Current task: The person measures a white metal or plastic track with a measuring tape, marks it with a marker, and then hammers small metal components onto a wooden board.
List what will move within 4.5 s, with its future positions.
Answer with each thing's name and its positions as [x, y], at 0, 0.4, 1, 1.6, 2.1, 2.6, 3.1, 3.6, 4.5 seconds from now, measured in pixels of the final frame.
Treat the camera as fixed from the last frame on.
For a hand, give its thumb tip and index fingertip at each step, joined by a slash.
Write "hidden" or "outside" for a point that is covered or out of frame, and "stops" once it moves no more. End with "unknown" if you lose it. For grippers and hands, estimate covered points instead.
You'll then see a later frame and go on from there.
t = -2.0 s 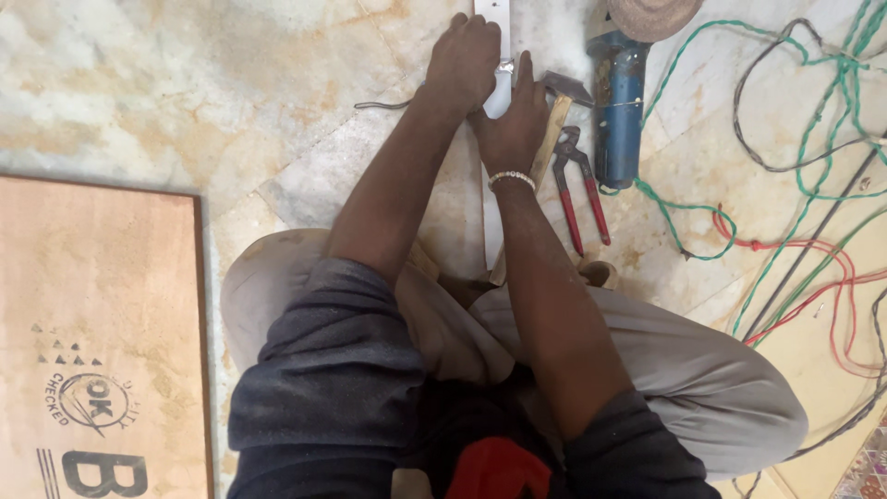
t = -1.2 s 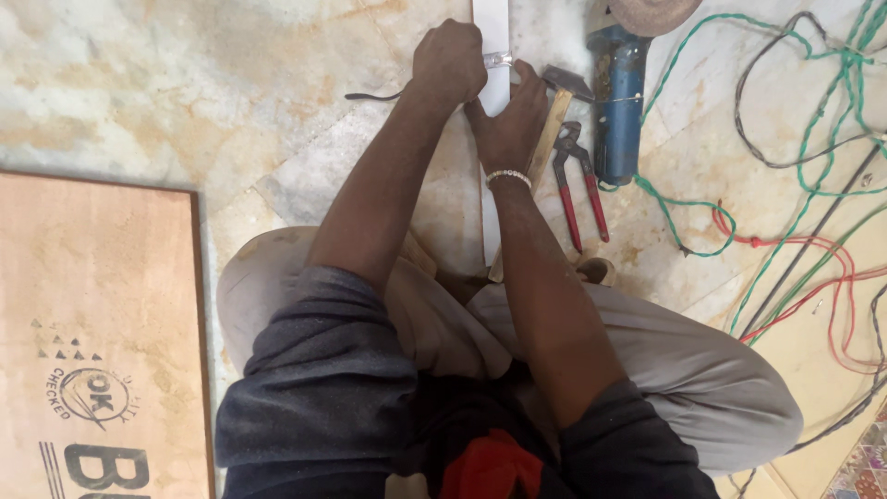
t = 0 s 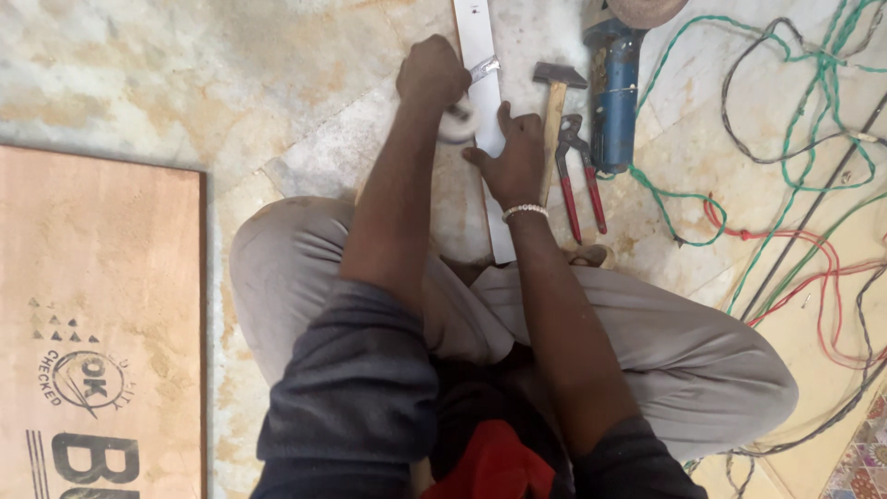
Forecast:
white and blue tape measure: [456, 121] [480, 63] [475, 68] [476, 70] [434, 117] stops
white laminated wooden strip: [485, 104] [485, 104] [483, 107] [487, 114] [490, 128] [479, 144] [491, 153] [499, 157] [503, 159]
red-handled pincers: [577, 166] [577, 166] [577, 166] [577, 154] [585, 188] [518, 62] [516, 58] [490, 66] [496, 85]
left hand: [458, 78]/[450, 69] [460, 40]/[462, 39] [445, 73]/[450, 65] [459, 68]/[464, 53] [465, 78]/[474, 69] [544, 80]/[543, 73] [528, 74]/[520, 82] [514, 95]/[512, 80] [517, 99]/[513, 93]
right hand: [462, 158]/[506, 104] [470, 154]/[508, 98] [467, 162]/[505, 105] [556, 208]/[605, 166] [594, 218]/[592, 202] [609, 89]/[579, 59] [551, 64]/outside [531, 70]/[566, 24] [556, 83]/[603, 24]

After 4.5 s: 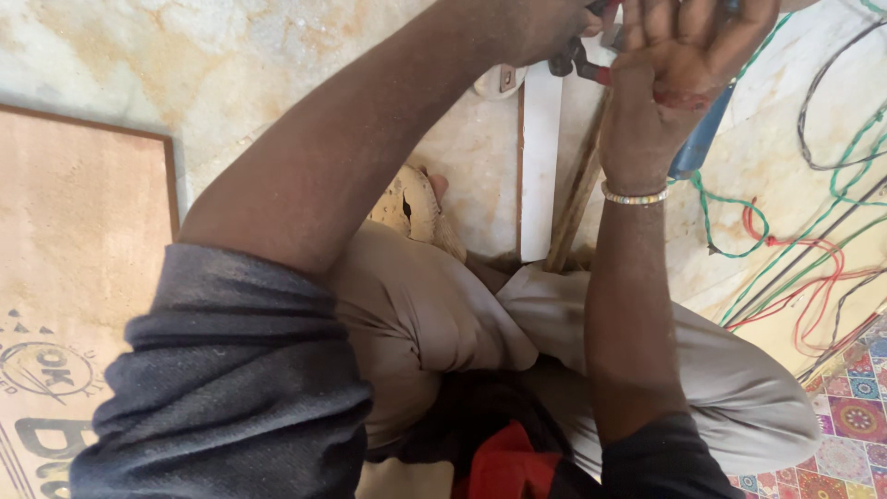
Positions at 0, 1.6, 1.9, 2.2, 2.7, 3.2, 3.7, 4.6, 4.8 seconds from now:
white and blue tape measure: [499, 80] [499, 80] [499, 80] [508, 121] [505, 129] [487, 183] hidden hidden hidden
white laminated wooden strip: [542, 118] [546, 130] [556, 118] [544, 132] [544, 132] [609, 141] outside outside outside
red-handled pincers: [593, 49] [606, 58] [646, 46] [695, 91] [647, 62] [809, 337] hidden hidden hidden
left hand: [585, 44]/[579, 30] [621, 18]/[608, 36] [592, 49]/[571, 52] [542, 72]/[521, 62] [542, 61]/[511, 53] [527, 98]/[504, 99] outside outside outside
right hand: [659, 53]/outside [663, 44]/outside [746, 7]/outside [710, 21]/outside [601, 57]/[666, 25] [568, 157]/[625, 125] outside outside outside

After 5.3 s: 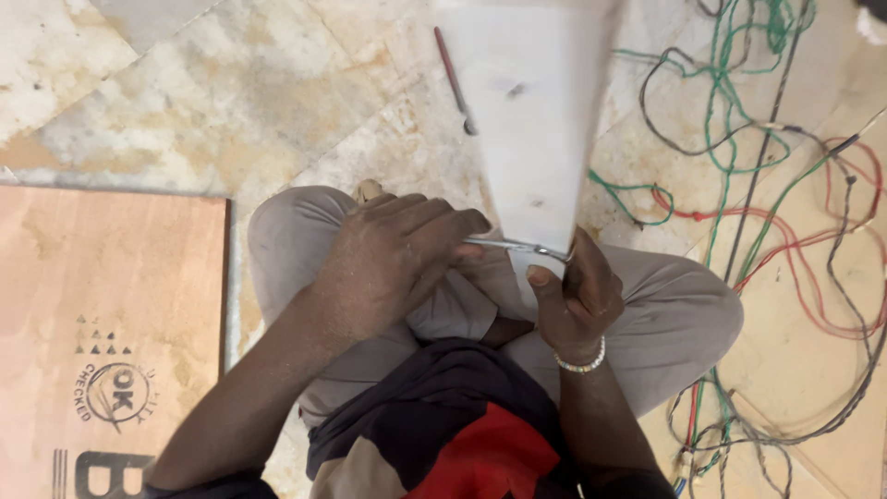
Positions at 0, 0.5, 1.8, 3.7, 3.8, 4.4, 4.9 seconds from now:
white and blue tape measure: [482, 243] hidden [451, 249] [466, 196] [467, 189] [478, 179] [474, 200]
white laminated wooden strip: [528, 139] [415, 328] [487, 186] hidden [428, 153] [427, 174] [425, 106]
left hand: [478, 252]/[473, 230] [456, 294]/[448, 269] [480, 225]/[470, 207] unknown
right hand: [531, 267]/[560, 224] [531, 295]/[557, 273] [494, 231]/[511, 223] [514, 231]/[531, 220] [511, 225]/[529, 213] [518, 226]/[537, 211] [560, 223]/[571, 196]

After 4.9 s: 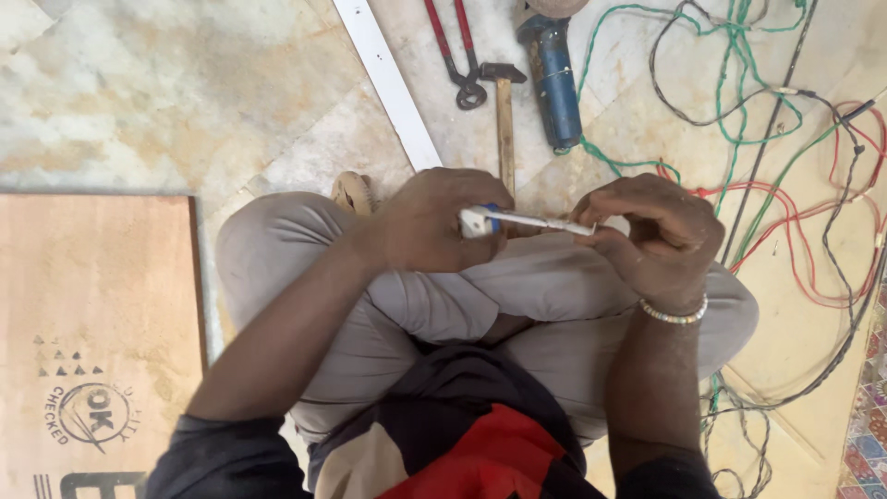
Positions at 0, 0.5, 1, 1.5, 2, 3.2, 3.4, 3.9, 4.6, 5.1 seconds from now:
white and blue tape measure: [481, 222] [474, 189] [521, 217] [513, 207] [490, 208] [487, 209] [486, 210] [489, 214] [484, 135] [452, 70]
left hand: [498, 249]/[511, 216] [493, 206]/[496, 186] [523, 224]/[507, 203] [520, 214]/[502, 199] [528, 197]/[510, 196] [513, 216]/[526, 182] [512, 211]/[522, 191] [514, 195]/[519, 188] [502, 129]/[501, 119] [508, 60]/[518, 40]
right hand: [582, 230]/[598, 201] [553, 201]/[564, 187] [547, 219]/[558, 205] [539, 213]/[549, 196] [557, 190]/[561, 174] [553, 187]/[558, 171] [551, 174]/[555, 169] [545, 162]/[540, 162] [565, 163]/[564, 149] [673, 168]/[676, 153]

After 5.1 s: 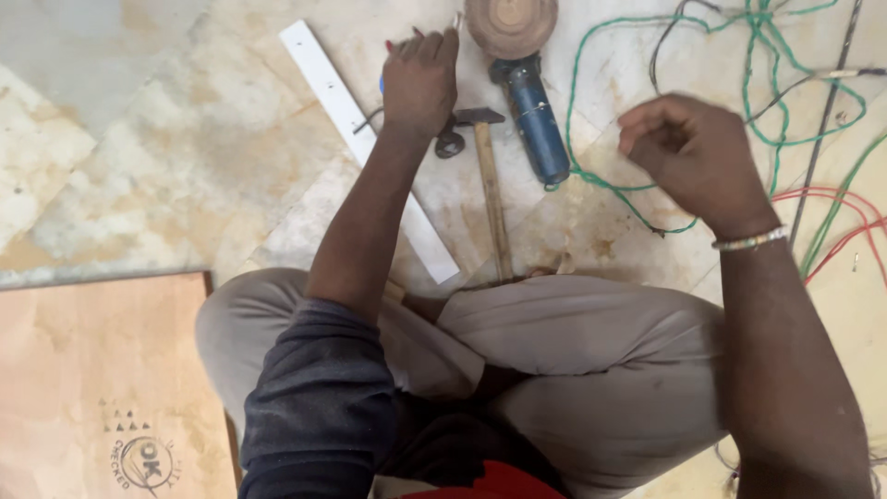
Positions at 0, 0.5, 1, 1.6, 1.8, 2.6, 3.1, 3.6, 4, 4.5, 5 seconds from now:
white and blue tape measure: [391, 83] [390, 59] [426, 127] [487, 247] [489, 260] [475, 294] [480, 229] [480, 204] [490, 208] [507, 238] [515, 241]
left hand: [446, 57]/[452, 33] [449, 47]/[453, 19] [451, 42]/[446, 18] [488, 185]/[513, 167] [493, 196]/[521, 186] [509, 221]/[526, 227] [503, 194]/[497, 184] [491, 192]/[492, 179] [505, 193]/[496, 186] [518, 202]/[512, 190] [526, 210]/[517, 194]
right hand: [624, 145]/[627, 126] [646, 118]/[645, 96] [628, 123]/[630, 103] [526, 175]/[516, 161] [529, 189]/[525, 176] [529, 216]/[549, 201] [552, 141]/[586, 104] [548, 135]/[564, 128] [557, 132]/[584, 111] [549, 134]/[585, 108] [554, 138]/[562, 128]

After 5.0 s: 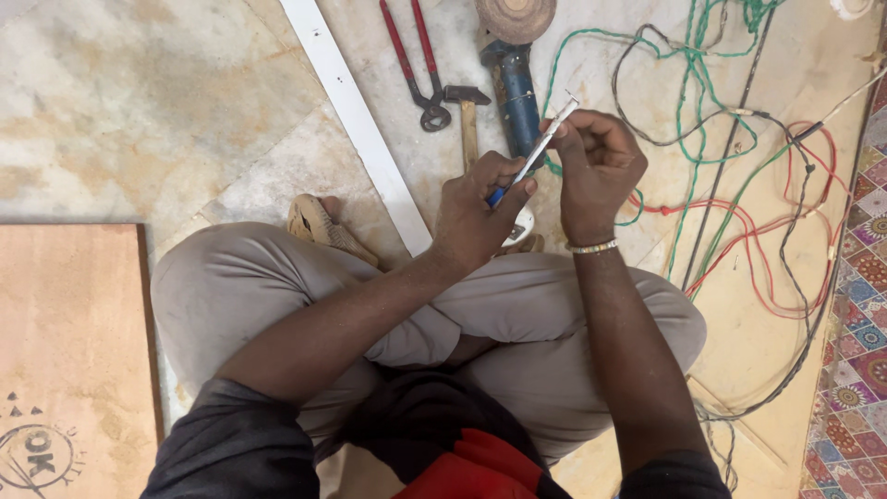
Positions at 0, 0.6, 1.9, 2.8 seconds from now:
white and blue tape measure: [511, 215] [522, 207] [578, 78] [582, 77]
blue angle grinder: [513, 75] [513, 75] [512, 33] [481, 46]
left hand: [530, 184]/[519, 171] [539, 183]/[532, 162] [516, 97]/[497, 32] [509, 46]/[468, 18]
right hand: [561, 125]/[568, 117] [553, 131]/[557, 122] [564, 34]/[563, 10] [584, 27]/[590, 3]

